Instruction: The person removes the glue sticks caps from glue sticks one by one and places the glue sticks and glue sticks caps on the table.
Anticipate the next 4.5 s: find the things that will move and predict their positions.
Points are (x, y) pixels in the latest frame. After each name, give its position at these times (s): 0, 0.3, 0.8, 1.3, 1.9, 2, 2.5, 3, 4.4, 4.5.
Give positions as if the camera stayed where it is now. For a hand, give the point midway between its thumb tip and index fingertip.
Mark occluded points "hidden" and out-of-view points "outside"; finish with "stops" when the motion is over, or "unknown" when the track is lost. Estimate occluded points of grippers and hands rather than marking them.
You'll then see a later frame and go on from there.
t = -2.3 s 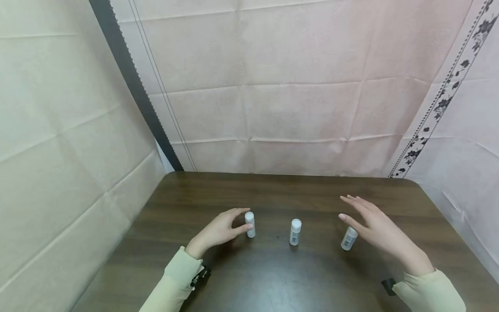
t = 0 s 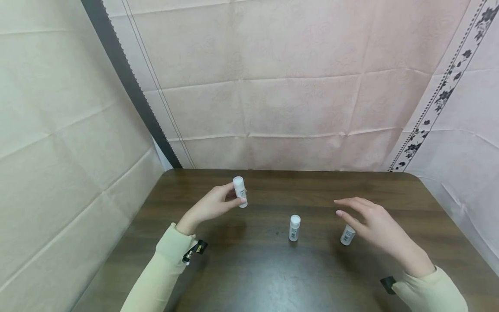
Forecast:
white glue stick: (241, 193) (253, 197) (275, 204) (280, 210) (283, 223) (283, 222) (283, 227) (282, 229) stops
clear plastic cap: (238, 181) (252, 184) (276, 190) (282, 195) hidden hidden hidden hidden hidden hidden
left hand: (244, 197) (256, 203) (276, 213) (282, 217) (287, 227) (287, 227) (286, 230) (286, 233) (285, 239) (284, 239)
right hand: (335, 207) (332, 198) (329, 187) (311, 190) (284, 210) (286, 211) (291, 210) (293, 213) (297, 212) (298, 208)

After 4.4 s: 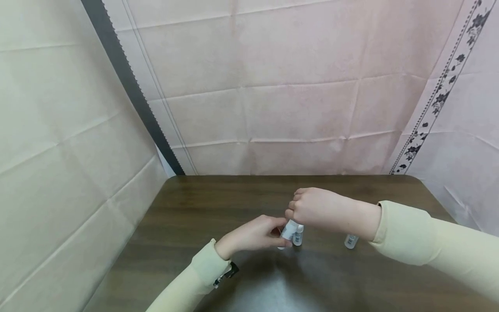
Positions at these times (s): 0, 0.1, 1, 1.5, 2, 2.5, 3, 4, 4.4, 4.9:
white glue stick: (287, 233) (287, 233) (286, 236) (278, 232) (266, 232) (262, 232) (259, 229) stops
clear plastic cap: hidden hidden (297, 182) (340, 162) (406, 152) (420, 151) (423, 166) (409, 248) (411, 263) (414, 269)
left hand: (289, 241) (288, 241) (285, 245) (280, 240) (269, 239) (264, 238) (261, 237) stops
right hand: (301, 213) (301, 209) (293, 185) (339, 163) (401, 151) (420, 150) (419, 166) (404, 248) (404, 262) (408, 269)

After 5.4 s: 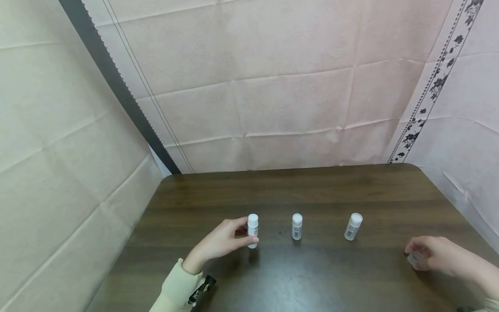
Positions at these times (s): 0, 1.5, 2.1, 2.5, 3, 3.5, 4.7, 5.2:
white glue stick: (253, 231) (198, 232) (201, 239) stops
left hand: (256, 236) (203, 235) (203, 243) (206, 244) (206, 248) (205, 241) (267, 217) (292, 226)
right hand: (409, 260) (407, 259) (406, 260) (406, 261) (404, 261) (408, 259) (414, 251) (409, 253)

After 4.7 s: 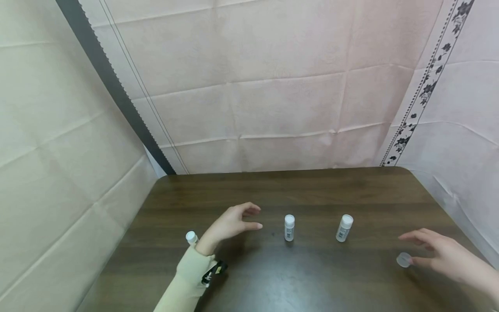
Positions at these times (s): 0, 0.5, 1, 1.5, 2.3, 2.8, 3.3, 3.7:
white glue stick: (289, 229) (289, 229) (292, 234) (296, 245) (293, 221) (273, 201) (274, 207) (276, 209)
clear plastic cap: (289, 218) (289, 218) (292, 224) (298, 235) (295, 207) (273, 186) (275, 192) (276, 194)
left hand: (259, 218) (284, 227) (291, 240) (298, 251) (295, 228) (276, 210) (276, 215) (278, 217)
right hand: (403, 252) (398, 253) (397, 255) (395, 254) (400, 251) (432, 243) unknown

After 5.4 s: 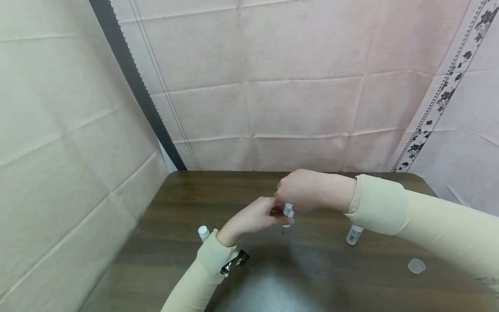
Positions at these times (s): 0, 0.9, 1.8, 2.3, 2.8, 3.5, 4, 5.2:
white glue stick: (288, 212) (292, 216) (296, 221) (296, 222) (294, 225) (293, 228) (288, 229) (268, 234)
clear plastic cap: hidden hidden hidden (298, 206) (295, 195) (313, 169) (358, 164) (414, 186)
left hand: (290, 220) (294, 225) (297, 230) (296, 232) (295, 234) (294, 238) (289, 238) (269, 242)
right hand: (290, 204) (299, 211) (303, 215) (302, 207) (294, 195) (303, 176) (347, 169) (412, 187)

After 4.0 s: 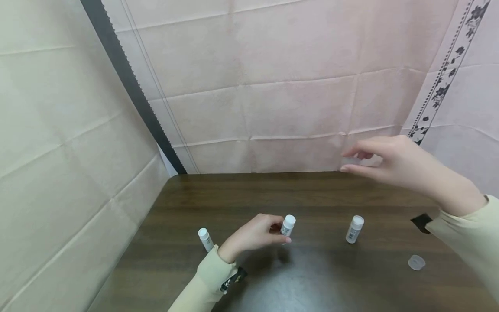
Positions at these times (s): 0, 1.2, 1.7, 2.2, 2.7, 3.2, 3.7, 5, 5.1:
white glue stick: (287, 229) (267, 234) (267, 237) (268, 240) (267, 240) (266, 241) (267, 241) (241, 214) (240, 213)
clear plastic cap: (351, 161) (409, 182) (393, 207) (385, 224) (380, 231) stops
left hand: (288, 237) (268, 242) (268, 245) (269, 248) (268, 248) (267, 248) (268, 248) (244, 217) (243, 217)
right hand: (340, 167) (407, 183) (389, 208) (382, 224) (377, 231) (376, 230) (378, 231) stops

